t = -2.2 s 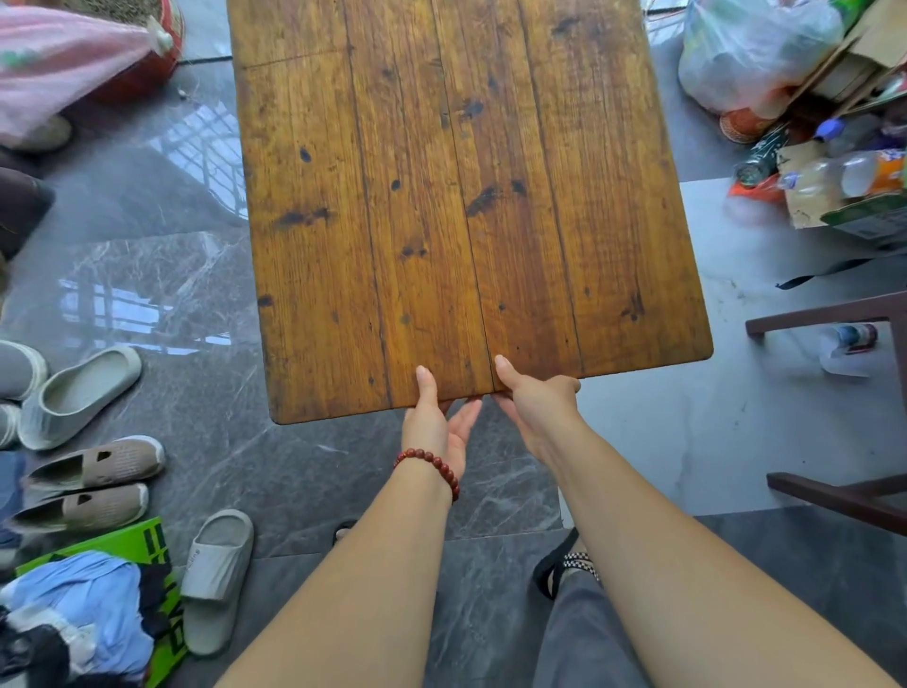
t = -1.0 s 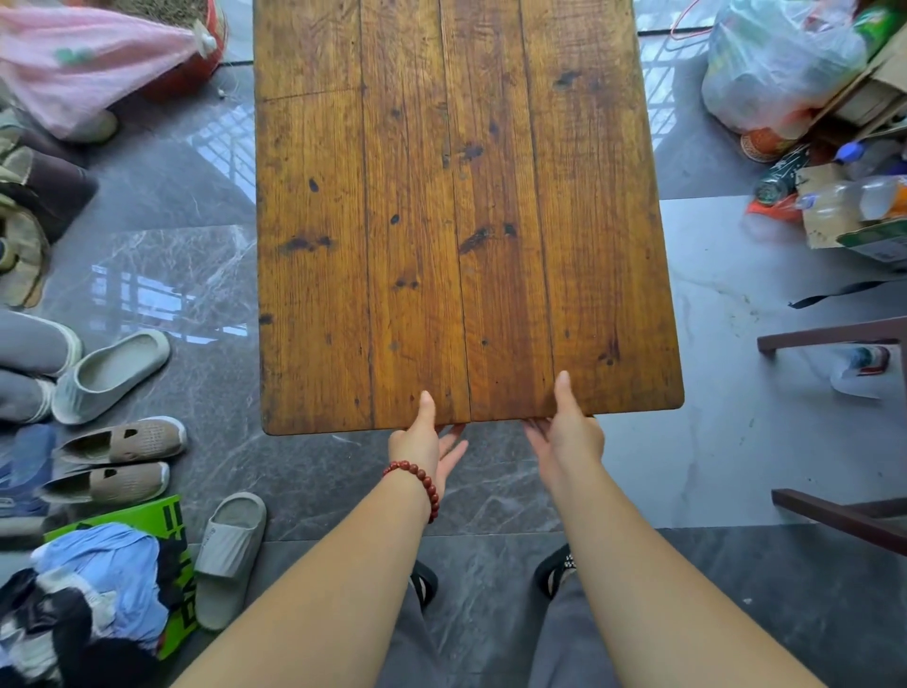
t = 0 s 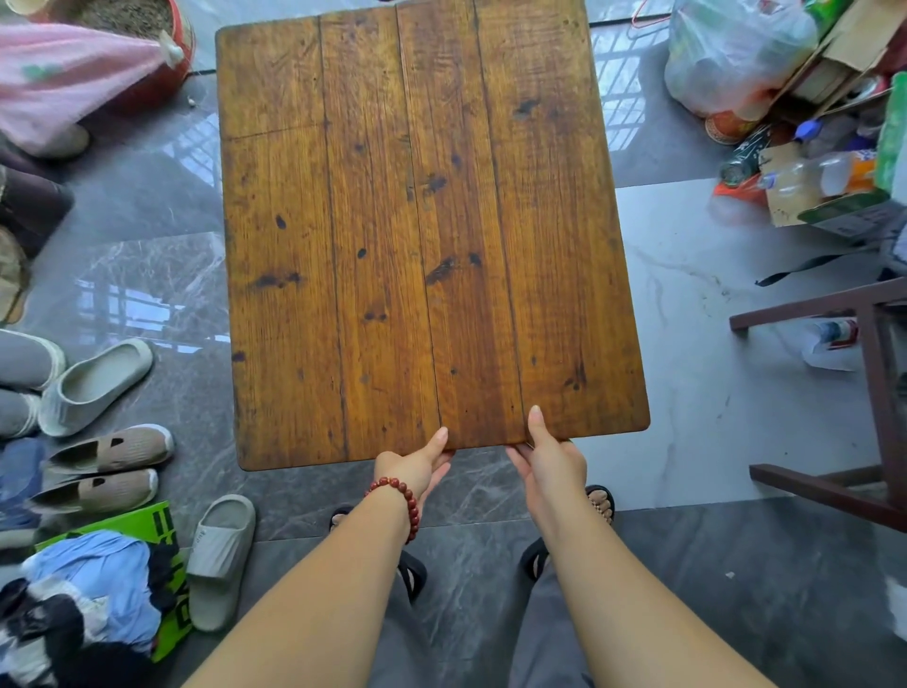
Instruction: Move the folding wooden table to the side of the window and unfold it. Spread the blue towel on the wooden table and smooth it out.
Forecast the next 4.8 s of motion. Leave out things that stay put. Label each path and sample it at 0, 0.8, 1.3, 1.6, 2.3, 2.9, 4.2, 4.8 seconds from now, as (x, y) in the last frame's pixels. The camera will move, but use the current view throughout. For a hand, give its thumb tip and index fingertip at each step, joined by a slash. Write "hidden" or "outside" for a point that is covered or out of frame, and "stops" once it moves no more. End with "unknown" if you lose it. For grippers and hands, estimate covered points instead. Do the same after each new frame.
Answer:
folding wooden table: (422, 227) (420, 235) (451, 282) (460, 303) (479, 338) (485, 354) stops
left hand: (450, 429)/(423, 456) (449, 421)/(424, 450) (481, 464)/(458, 495) (476, 499)/(451, 525) (505, 538)/(486, 561) (510, 568)/(508, 586) unknown
right hand: (531, 409)/(530, 421) (521, 405)/(516, 416) (561, 454)/(552, 464) (556, 495)/(546, 500) (583, 526)/(572, 526) (567, 562)/(564, 559) unknown

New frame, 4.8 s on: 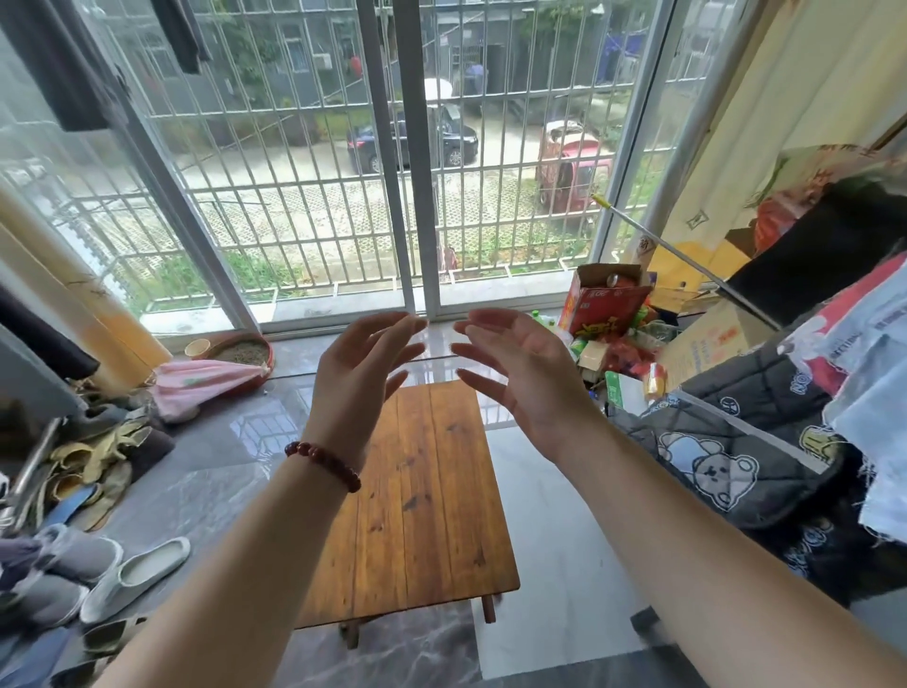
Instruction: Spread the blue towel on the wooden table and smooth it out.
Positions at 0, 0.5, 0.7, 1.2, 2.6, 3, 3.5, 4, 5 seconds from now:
left hand: (415, 319)/(416, 315) (417, 320)/(418, 308) (393, 320)/(388, 314) (8, 509)/(68, 466) unknown
right hand: (467, 330)/(467, 317) (473, 330)/(471, 313) (443, 338)/(439, 320) (155, 491)/(138, 469) unknown

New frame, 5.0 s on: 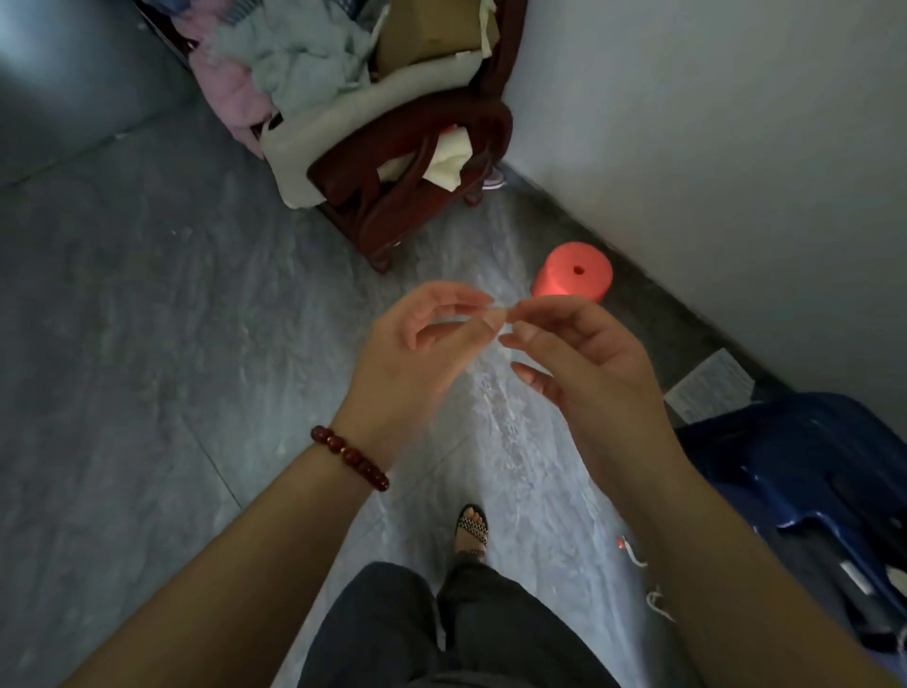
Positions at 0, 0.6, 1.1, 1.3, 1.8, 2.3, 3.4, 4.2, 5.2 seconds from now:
left hand: (501, 313)/(498, 300) (299, 79)/(316, 88) (168, 28)/(164, 21) (144, 16)/(139, 4) outside outside outside outside outside
right hand: (514, 330)/(516, 314) (336, 120)/(333, 101) (185, 49)/(171, 25) (165, 36)/(152, 13) outside outside outside outside outside

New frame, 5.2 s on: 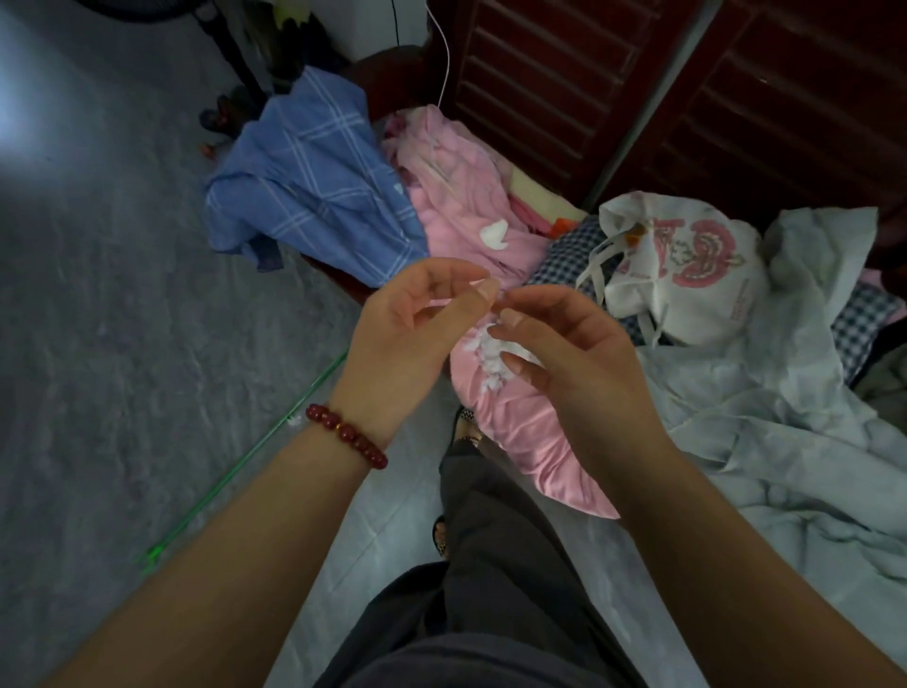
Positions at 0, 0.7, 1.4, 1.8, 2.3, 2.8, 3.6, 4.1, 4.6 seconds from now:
blue plaid towel: (315, 177) (315, 177) (315, 177) (315, 177) (315, 177) (315, 177) (343, 213) (292, 201) (299, 183)
left hand: (490, 285)/(495, 277) outside outside outside (329, 56)/(328, 49) (303, 129)/(330, 115) (297, 140)/(306, 150) (314, 89)/(328, 90) (325, 44)/(336, 46)
right hand: (502, 318)/(503, 300) (396, 21)/(396, 3) outside outside (343, 65)/(342, 52) (324, 125)/(324, 113) (330, 141)/(331, 132) (312, 110)/(315, 97) (319, 95)/(322, 95)

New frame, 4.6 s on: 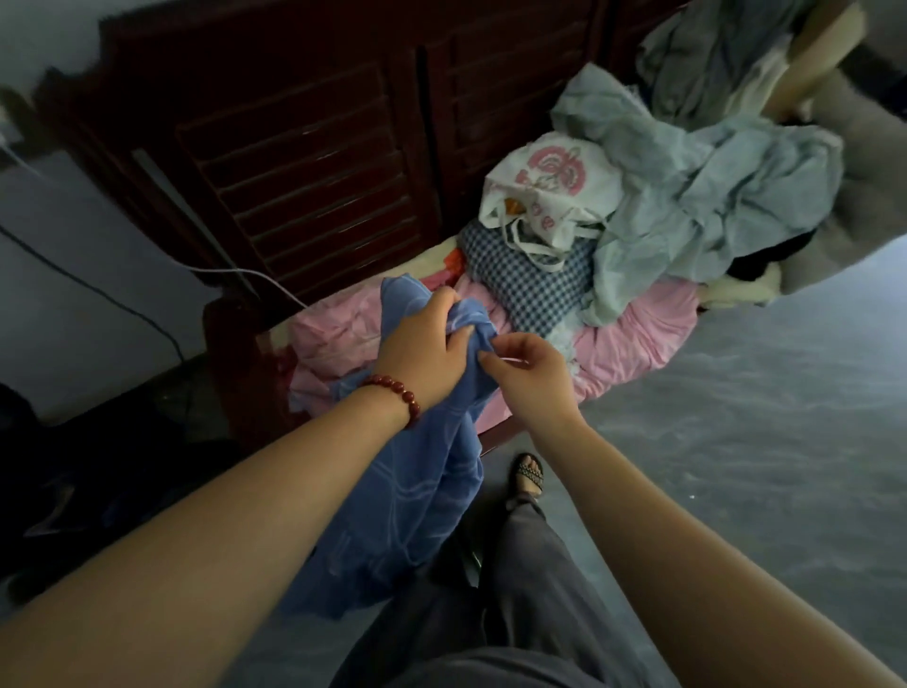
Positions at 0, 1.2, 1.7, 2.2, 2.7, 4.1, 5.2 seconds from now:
blue plaid towel: (408, 461) outside outside outside outside outside outside
left hand: (465, 318)/(464, 311) outside outside outside outside outside outside
right hand: (482, 354)/(488, 350) outside outside outside outside outside outside

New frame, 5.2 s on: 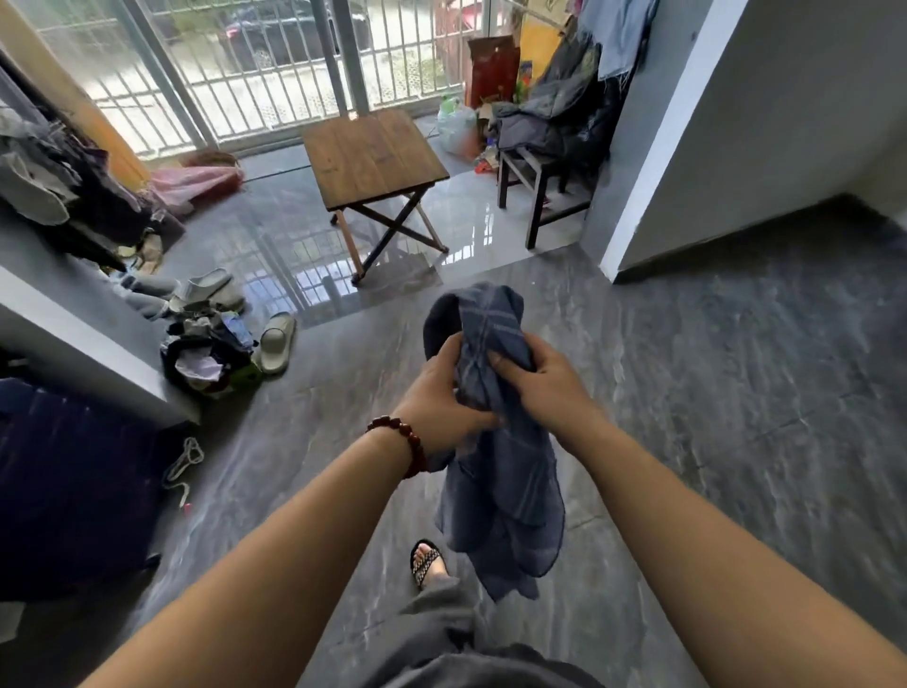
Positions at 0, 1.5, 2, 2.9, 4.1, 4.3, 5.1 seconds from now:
blue plaid towel: (499, 440) (415, 108) (387, 60) (349, 7) (351, 9) (350, 17) (349, 2)
left hand: (504, 408)/(489, 335) (407, 74)/(402, 79) (379, 25)/(371, 11) outside outside (319, 3)/outside outside
right hand: (489, 350)/(488, 339) (415, 74)/(418, 73) (391, 19)/(388, 29) outside outside outside outside

